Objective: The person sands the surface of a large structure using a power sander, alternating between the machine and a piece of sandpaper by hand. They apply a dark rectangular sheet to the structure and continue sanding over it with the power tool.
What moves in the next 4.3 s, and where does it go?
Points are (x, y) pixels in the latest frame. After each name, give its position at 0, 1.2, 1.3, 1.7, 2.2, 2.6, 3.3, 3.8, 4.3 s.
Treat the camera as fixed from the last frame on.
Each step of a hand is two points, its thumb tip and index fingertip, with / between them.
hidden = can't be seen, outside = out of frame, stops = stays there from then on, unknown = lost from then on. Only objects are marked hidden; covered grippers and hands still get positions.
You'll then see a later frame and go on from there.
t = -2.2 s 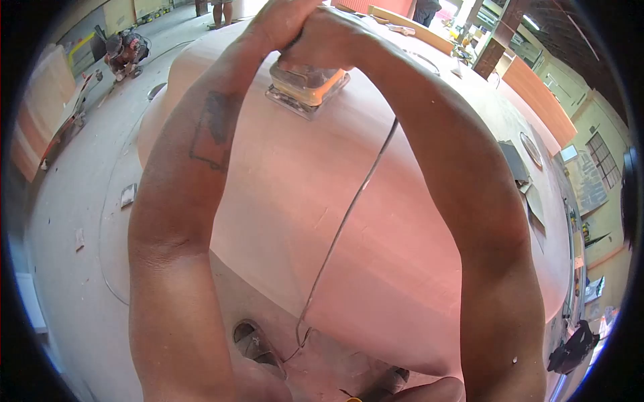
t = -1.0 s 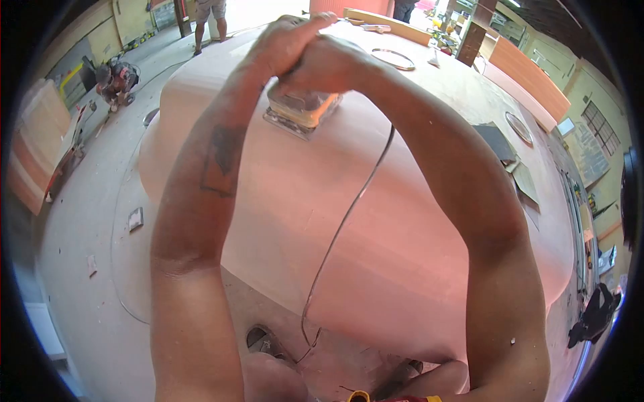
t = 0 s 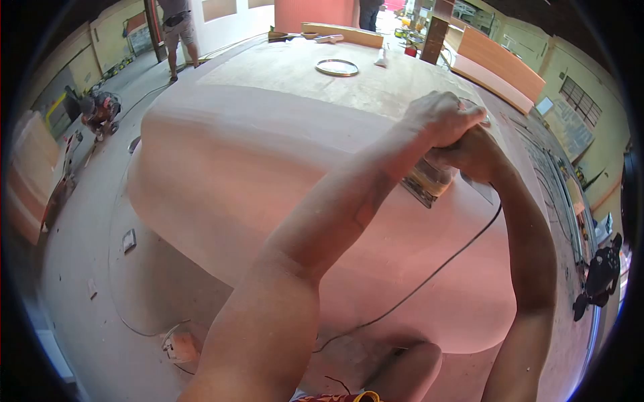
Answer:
orange and gray corded power sander: (433, 173) (233, 114) (251, 116) (348, 141) (419, 190) (288, 144) (259, 127) (451, 216) (404, 208)
left hand: (485, 113)/(455, 121) (241, 51)/(248, 61) (270, 50)/(271, 61) (402, 78)/(374, 90) (470, 128)/(448, 132) (306, 74)/(310, 78) (276, 55)/(283, 65) (497, 162)/(478, 163) (438, 183)/(417, 180)
right hand: (431, 158)/(435, 143) (209, 109)/(218, 95) (229, 108)/(237, 95) (348, 135)/(349, 108) (421, 182)/(425, 160) (274, 134)/(281, 115) (243, 118)/(257, 104) (458, 217)/(458, 185) (388, 228)/(392, 201)

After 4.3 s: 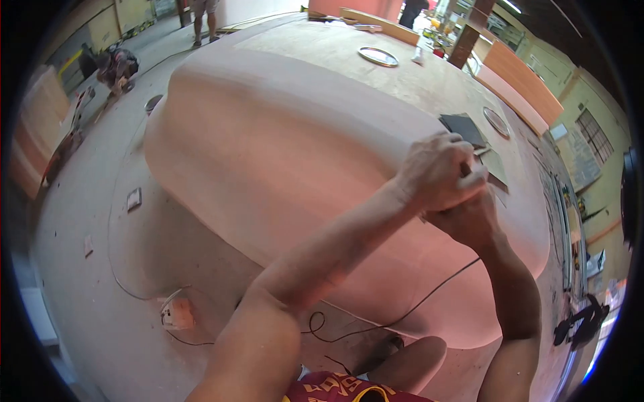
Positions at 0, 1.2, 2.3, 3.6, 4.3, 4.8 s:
orange and gray corded power sander: (448, 191) (358, 146) (231, 111) (427, 186) (401, 145) (529, 247)
left hand: (481, 174)/(462, 169) (384, 113)/(364, 121) (213, 62)/(225, 60) (238, 88)/(235, 73) (391, 110)/(394, 106) (539, 247)/(536, 226)
right hand: (428, 208)/(437, 184) (355, 169)/(360, 153) (222, 113)/(231, 98) (436, 205)/(444, 164) (385, 166)/(388, 144) (516, 262)/(536, 240)

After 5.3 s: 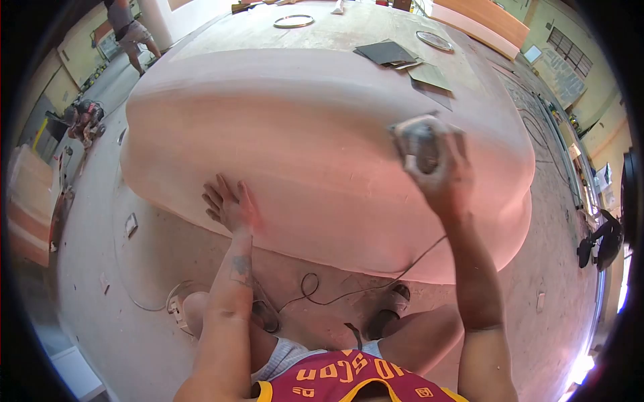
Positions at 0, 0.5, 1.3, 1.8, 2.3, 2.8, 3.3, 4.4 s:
orange and gray corded power sander: (423, 144) (294, 125) (483, 144) (395, 106) (530, 165) (376, 109) (527, 168) (507, 164)
right hand: (419, 158)/(429, 120) (266, 148)/(252, 134) (477, 144)/(503, 127) (378, 130)/(394, 84) (534, 154)/(546, 141) (361, 136)/(370, 90) (528, 161)/(542, 150) (508, 167)/(529, 148)

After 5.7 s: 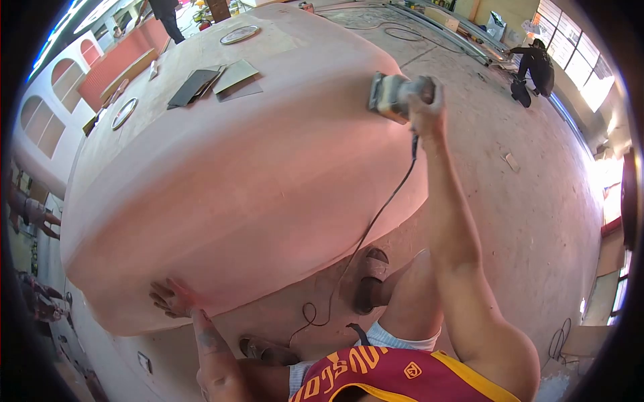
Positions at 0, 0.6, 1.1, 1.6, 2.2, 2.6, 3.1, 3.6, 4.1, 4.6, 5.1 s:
orange and gray corded power sander: (401, 96) (334, 96) (397, 96) (404, 81) (379, 65) (392, 81) (389, 77) (394, 72) (332, 129) (372, 103) (302, 128)
right hand: (405, 93)/(422, 76) (326, 111)/(338, 73) (399, 102)/(413, 78) (409, 81)/(421, 65) (381, 61)/(404, 36) (395, 80)/(410, 64) (397, 70)/(414, 53) (401, 68)/(416, 58) (333, 158)/(337, 122) (373, 109)/(391, 89) (295, 149)/(296, 117)

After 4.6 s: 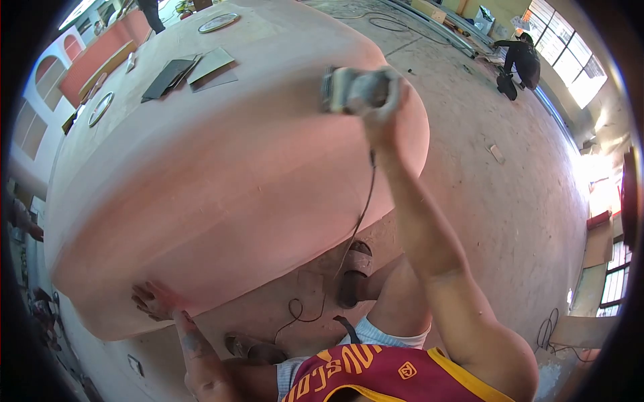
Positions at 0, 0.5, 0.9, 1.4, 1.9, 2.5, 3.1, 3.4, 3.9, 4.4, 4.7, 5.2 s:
orange and gray corded power sander: (355, 90) (278, 118) (379, 81) (324, 124) (309, 137) (377, 107) (292, 140) (370, 112) (264, 158) (127, 234) (118, 248) (146, 206)
left hand: (147, 281)/(135, 288) (147, 284)/(133, 285) (147, 281)/(133, 285) (147, 283)/(133, 285) (147, 282)/(134, 285) (147, 282)/(135, 284) (145, 285)/(133, 286) (146, 288)/(134, 286) (148, 281)/(133, 287) (120, 274)/(124, 254) (105, 267)/(112, 251) (166, 199)/(138, 201)
right hand: (356, 97)/(377, 76) (270, 141)/(271, 106) (383, 85)/(406, 66) (321, 140)/(337, 116) (308, 164)/(316, 141) (374, 124)/(399, 101) (291, 180)/(284, 159) (373, 127)/(394, 108) (272, 182)/(283, 150) (128, 272)/(111, 252) (132, 282)/(101, 255) (253, 83)/(258, 49)

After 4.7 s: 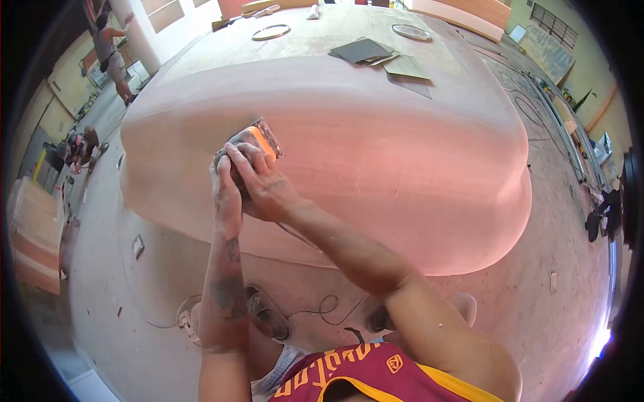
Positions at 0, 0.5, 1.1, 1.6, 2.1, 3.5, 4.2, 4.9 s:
orange and gray corded power sander: (249, 153) (324, 142) (220, 132) (174, 121) (253, 121) (296, 109) (410, 114) (278, 105)
left hand: (220, 158)/(231, 151) (347, 149)/(319, 132) (223, 134)/(203, 125) (168, 110)/(158, 112) (259, 134)/(240, 111) (291, 107)/(278, 86) (414, 115)/(403, 84) (279, 93)/(261, 81)
right hand: (240, 189)/(231, 146) (446, 111)/(459, 87) (462, 116)/(470, 101) (462, 117)/(470, 101) (470, 124)/(477, 107) (450, 122)/(467, 103) (482, 121)/(496, 109) (491, 130)/(505, 117)

